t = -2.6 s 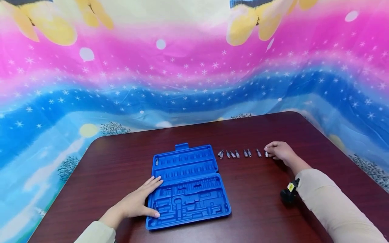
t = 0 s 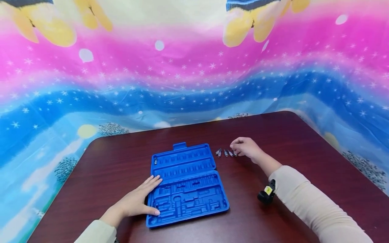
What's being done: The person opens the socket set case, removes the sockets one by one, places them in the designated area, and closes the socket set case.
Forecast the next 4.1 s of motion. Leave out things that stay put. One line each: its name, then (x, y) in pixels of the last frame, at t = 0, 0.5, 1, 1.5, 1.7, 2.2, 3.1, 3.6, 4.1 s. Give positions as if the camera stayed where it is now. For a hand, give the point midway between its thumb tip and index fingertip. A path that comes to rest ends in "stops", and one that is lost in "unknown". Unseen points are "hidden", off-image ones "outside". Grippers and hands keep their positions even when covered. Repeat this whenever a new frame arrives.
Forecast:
right hand: (233, 146) (203, 151) (180, 154) (164, 156) (159, 156) (157, 154) (157, 158) stops

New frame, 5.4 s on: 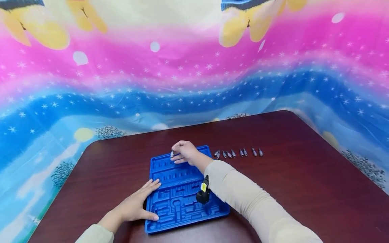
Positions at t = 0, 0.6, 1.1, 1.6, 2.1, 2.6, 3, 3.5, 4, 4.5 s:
small silver bit socket: (172, 155) (197, 151) (223, 149) (255, 146) (269, 149) (269, 152) stops
right hand: (174, 148) (199, 145) (226, 145) (257, 142) (271, 145) (270, 150) (269, 151) (270, 151) (271, 151) (272, 147)

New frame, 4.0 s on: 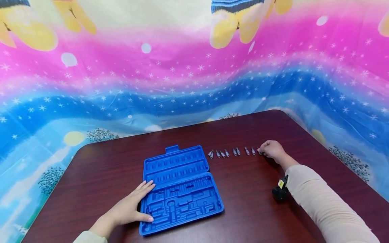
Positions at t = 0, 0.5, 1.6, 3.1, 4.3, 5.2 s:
blue plastic socket set case: (179, 188) (179, 188) (179, 188) (174, 182) (173, 189) (176, 200)
right hand: (262, 149) (264, 146) (201, 144) (194, 140) (196, 154) (203, 186)

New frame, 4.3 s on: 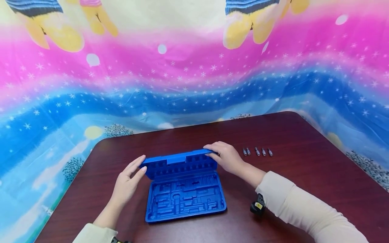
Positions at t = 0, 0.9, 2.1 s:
blue plastic socket set case: (184, 184) (185, 194) hidden
left hand: (146, 162) (160, 191) unknown
right hand: (207, 152) (213, 182) unknown

